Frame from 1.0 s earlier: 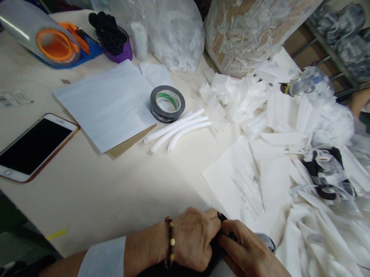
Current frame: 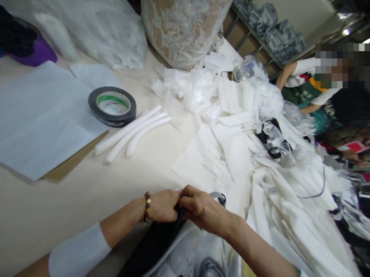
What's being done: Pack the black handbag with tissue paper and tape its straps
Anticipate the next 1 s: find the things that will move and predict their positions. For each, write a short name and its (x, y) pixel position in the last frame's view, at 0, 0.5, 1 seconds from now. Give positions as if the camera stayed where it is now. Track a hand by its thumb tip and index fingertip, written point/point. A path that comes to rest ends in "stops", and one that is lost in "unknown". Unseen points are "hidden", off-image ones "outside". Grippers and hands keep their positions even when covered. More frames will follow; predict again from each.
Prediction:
black handbag with wrapped straps: (182, 250) (192, 270) outside
left hand: (177, 215)/(186, 210) (178, 205)/(183, 199) (177, 233)/(172, 230)
right hand: (186, 211)/(181, 214) (197, 199)/(194, 189) outside

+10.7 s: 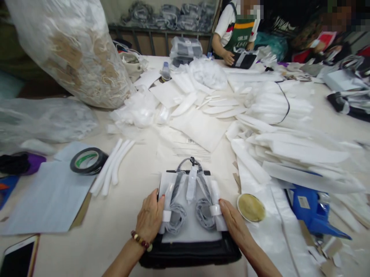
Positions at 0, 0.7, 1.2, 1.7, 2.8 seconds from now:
black handbag with wrapped straps: (190, 218) (188, 225) (190, 217) (192, 213) (188, 224)
left hand: (161, 197)/(158, 191) (192, 179)/(199, 178) (185, 142)/(185, 146) (187, 141)/(182, 140) (151, 204)/(156, 199)
right hand: (221, 202)/(215, 202) (225, 220)/(217, 220) (226, 219)/(218, 218) (226, 217)/(218, 215) (239, 244)/(227, 226)

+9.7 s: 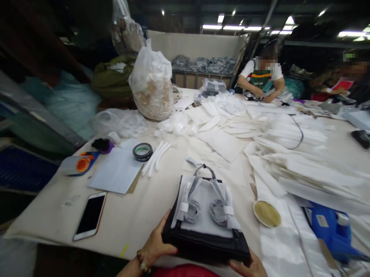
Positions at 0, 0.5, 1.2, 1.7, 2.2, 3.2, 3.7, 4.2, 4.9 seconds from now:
left hand: (176, 248)/(171, 209) (172, 250)/(182, 224) (168, 219)/(176, 219) (170, 221)/(174, 226) (175, 239)/(168, 217) (187, 246)/(178, 221) (187, 252)/(178, 222) (191, 251)/(183, 224) (190, 246)/(182, 224)

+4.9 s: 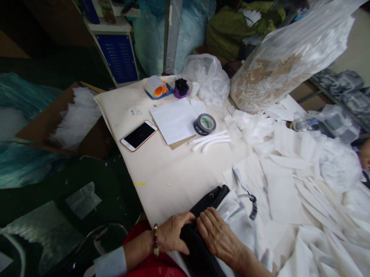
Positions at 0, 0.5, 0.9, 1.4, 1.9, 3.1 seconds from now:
black handbag with wrapped straps: (221, 240) (234, 245) (229, 240) (224, 233) stops
left hand: (192, 258)/(195, 226) (202, 267)/(212, 241) (210, 218)/(215, 211) (228, 198)/(222, 199) (224, 195)/(220, 193) (218, 200)/(216, 205)
right hand: (203, 228)/(196, 221) (213, 239)/(207, 228) (226, 243)/(213, 227) (229, 236)/(217, 226) (222, 228)/(213, 218) (212, 221)/(206, 215)

